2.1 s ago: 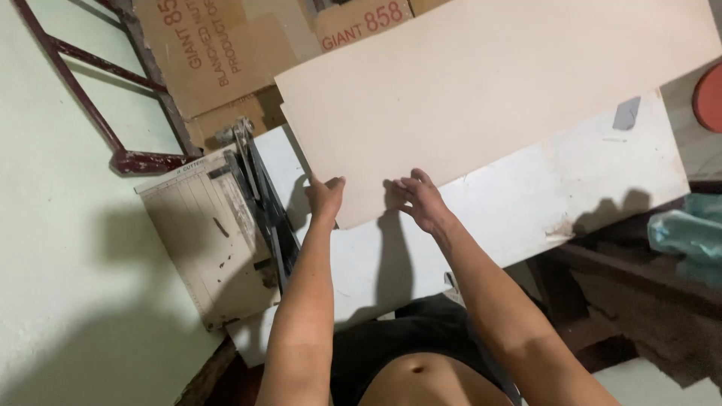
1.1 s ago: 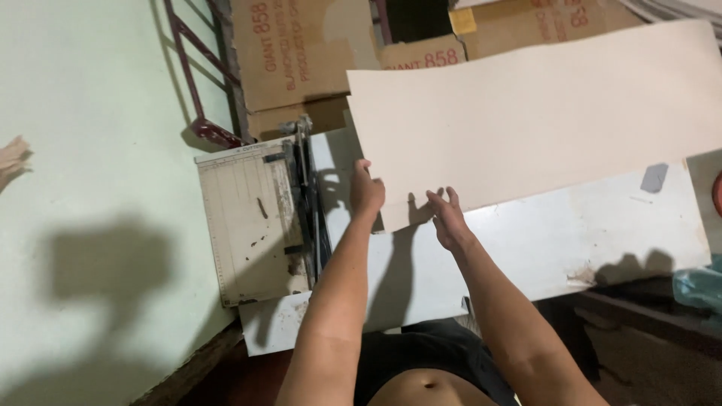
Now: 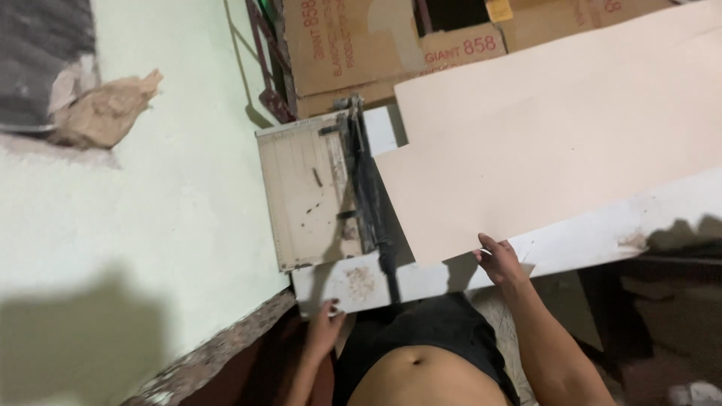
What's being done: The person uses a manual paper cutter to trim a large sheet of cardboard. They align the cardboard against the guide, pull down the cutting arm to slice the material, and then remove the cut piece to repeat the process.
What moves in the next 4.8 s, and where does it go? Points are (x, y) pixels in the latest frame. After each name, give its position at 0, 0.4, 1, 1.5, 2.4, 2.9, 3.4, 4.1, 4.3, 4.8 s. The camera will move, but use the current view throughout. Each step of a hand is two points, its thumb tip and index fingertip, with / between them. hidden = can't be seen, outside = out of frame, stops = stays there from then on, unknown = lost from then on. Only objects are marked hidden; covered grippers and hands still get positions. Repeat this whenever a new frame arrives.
large beige cardboard sheet: (564, 152) (537, 179) (518, 136) (507, 139) (498, 116) (519, 149) (501, 141) (484, 123) (484, 123) (496, 140)
narrow beige cardboard strip: hidden hidden hidden hidden (361, 157) (307, 178) (298, 164) stops
narrow beige cardboard strip: hidden hidden hidden hidden hidden hidden hidden hidden (367, 174) (309, 172)
left hand: (343, 311)/(340, 303) (336, 296)/(332, 285) (357, 218)/(350, 205) (369, 210)/(359, 172) (347, 168)/(354, 171) (329, 233)/(333, 228) (371, 213)/(363, 171) (368, 208)/(364, 172) (376, 219)/(378, 213) (351, 213)/(352, 196)
right hand: (480, 235)/(497, 244) (446, 249)/(452, 253) (429, 209)/(431, 215) (427, 207)/(424, 221) (381, 251)/(402, 230) (460, 218)/(463, 229) (430, 213)/(431, 223) (378, 271)/(398, 235) (407, 225)/(417, 221) (430, 220)/(429, 230)

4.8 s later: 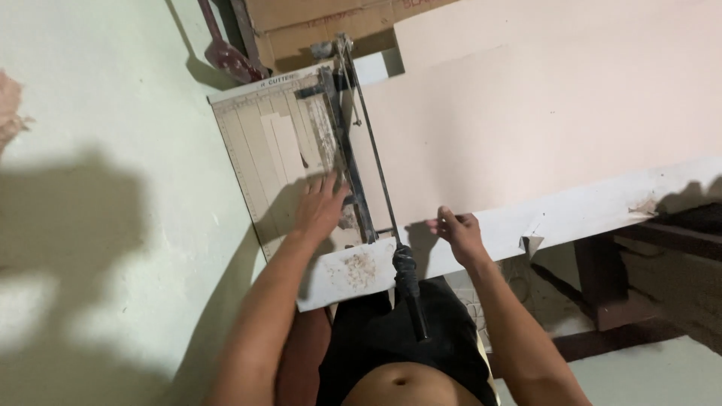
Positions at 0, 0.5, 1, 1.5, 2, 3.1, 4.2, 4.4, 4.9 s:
large beige cardboard sheet: (541, 126) (523, 126) (533, 123) (533, 123) (522, 126) (537, 118) (546, 122) (549, 124) (535, 120)
narrow beige cardboard strip: hidden hidden hidden (361, 143) (299, 171) (284, 166) (284, 166) hidden hidden
narrow beige cardboard strip: hidden hidden hidden hidden hidden hidden (355, 164) (303, 172) (287, 164)
left hand: (350, 210)/(348, 186) (376, 208)/(361, 157) (367, 208)/(360, 156) (370, 181)/(362, 163) (346, 240)/(345, 236) (379, 213)/(361, 165) (394, 224)/(391, 230) (339, 233)/(337, 230) (380, 214)/(363, 164)
right hand: (442, 211)/(440, 220) (437, 207)/(435, 213) (390, 286)/(416, 229) (403, 290)/(425, 237) (389, 177)/(389, 171) (445, 205)/(445, 203) (458, 211)/(467, 209) (480, 200)/(482, 208) (449, 207)/(449, 205)

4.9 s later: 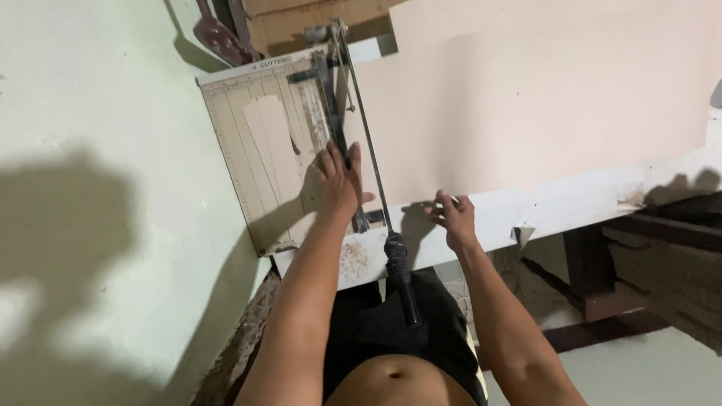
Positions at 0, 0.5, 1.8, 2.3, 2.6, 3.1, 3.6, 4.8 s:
large beige cardboard sheet: (528, 104) (531, 101) (512, 102) (523, 99) (523, 99) (533, 113) (505, 104) (523, 96)
paper cutter blade arm with black handle: (380, 189) (374, 177) (380, 190) (375, 173) (376, 185) stops
narrow beige cardboard strip: hidden hidden hidden (354, 132) (353, 128) (287, 149) (284, 145) hidden
left hand: (372, 198)/(354, 147) (362, 196)/(348, 144) (367, 193)/(352, 143) (361, 193)/(348, 142) (347, 160)/(346, 135) (332, 208)/(328, 199) (367, 195)/(353, 143) (349, 221)/(348, 230)
right hand: (441, 193)/(441, 191) (381, 276)/(395, 230) (434, 189)/(435, 196) (385, 270)/(396, 227) (388, 273)/(411, 227) (466, 189)/(471, 200) (428, 190)/(425, 197) (468, 170)/(471, 183)

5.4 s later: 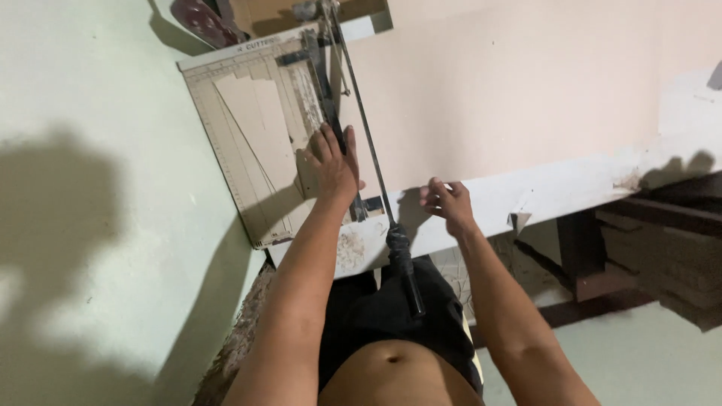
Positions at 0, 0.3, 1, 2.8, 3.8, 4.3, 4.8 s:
large beige cardboard sheet: (496, 85) (508, 83) (508, 83) (508, 83) (481, 87) (491, 85) (504, 90)
paper cutter blade arm with black handle: (379, 175) (381, 173) (380, 175) (380, 175) (380, 175) (373, 155) (378, 177)
narrow beige cardboard strip: hidden hidden (349, 140) (276, 129) hidden hidden hidden
narrow beige cardboard strip: hidden hidden hidden (355, 124) (285, 125) (285, 125) hidden
narrow beige cardboard strip: hidden hidden hidden hidden hidden (353, 112) (308, 128)
left hand: (367, 184)/(347, 131) (359, 184)/(346, 126) (381, 197)/(377, 206) (376, 193)/(379, 190) (363, 177)/(349, 119) (362, 178)/(350, 120) (345, 211)/(341, 215)
right hand: (431, 180)/(431, 185) (397, 244)/(422, 193) (435, 194)/(437, 191) (439, 195)/(440, 190) (427, 180)/(426, 193) (392, 250)/(402, 212) (474, 160)/(472, 168)

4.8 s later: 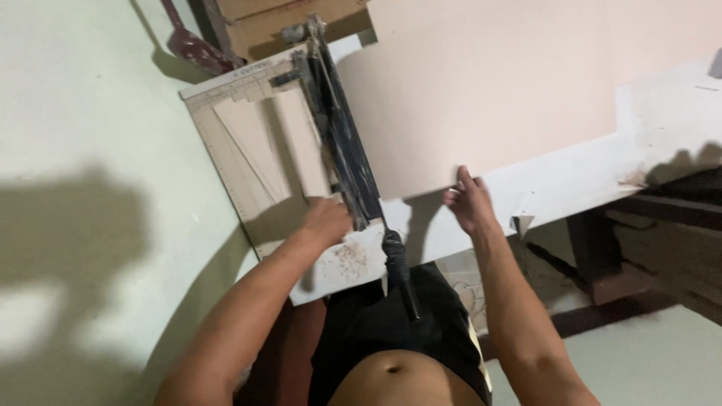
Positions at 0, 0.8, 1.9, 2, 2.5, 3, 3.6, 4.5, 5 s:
large beige cardboard sheet: (487, 99) (461, 115) (461, 115) (461, 115) (478, 120) (600, 131) (485, 134) (500, 147) (467, 113)
narrow beige cardboard strip: (303, 147) (277, 147) (277, 147) (277, 147) hidden hidden hidden hidden hidden
narrow beige cardboard strip: hidden hidden (345, 143) (343, 143) (270, 153) stops
left hand: (342, 225)/(338, 228) (352, 189)/(338, 139) (350, 173)/(357, 176) (353, 178)/(359, 182) (307, 200)/(263, 175) (285, 195)/(260, 168) (313, 229)/(266, 221) (341, 214)/(317, 184) (360, 189)/(341, 141)
right hand: (464, 168)/(465, 176) (378, 256)/(397, 219) (387, 272)/(399, 232) (391, 264)/(397, 231) (493, 177)/(505, 181) outside (511, 198)/(499, 187) (463, 218)/(463, 217) (436, 184)/(436, 185)

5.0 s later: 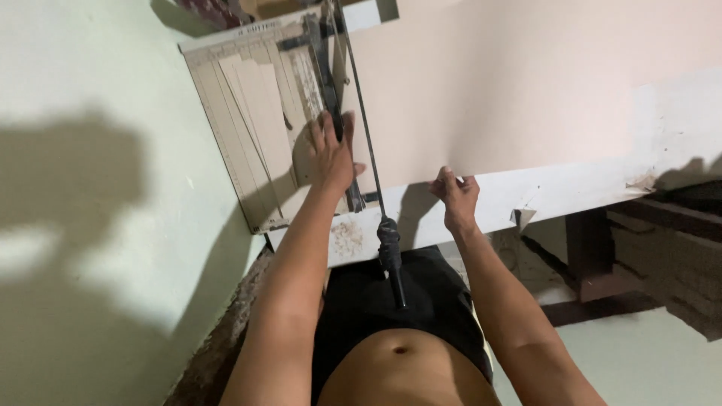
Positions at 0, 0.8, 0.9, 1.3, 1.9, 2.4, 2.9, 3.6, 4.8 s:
large beige cardboard sheet: (485, 96) (474, 93) (474, 93) (474, 93) (473, 104) (468, 95) (468, 95) (474, 92) (463, 88)
paper cutter blade arm with black handle: (375, 171) (376, 171) (371, 154) (377, 172) (377, 172) (374, 167) (369, 151) (372, 168) (373, 145)
narrow beige cardboard strip: hidden hidden (351, 109) (352, 116) (274, 116) (274, 116) (274, 116) hidden hidden
narrow beige cardboard strip: hidden hidden hidden hidden hidden hidden (355, 115) (271, 121) (273, 113)
left hand: (364, 166)/(349, 113) (358, 172)/(346, 116) (358, 170)/(347, 114) (391, 167)/(382, 163) (351, 172)/(347, 130) (359, 173)/(345, 117) (359, 176)/(347, 119) (326, 188)/(321, 187) (362, 169)/(348, 113)
right hand: (443, 169)/(443, 169) (377, 260)/(401, 217) (387, 249)/(399, 213) (403, 233)/(406, 216) (427, 178)/(427, 179) (355, 264)/(397, 206) (390, 246)/(392, 207) (459, 158)/(459, 166) (389, 236)/(400, 205)

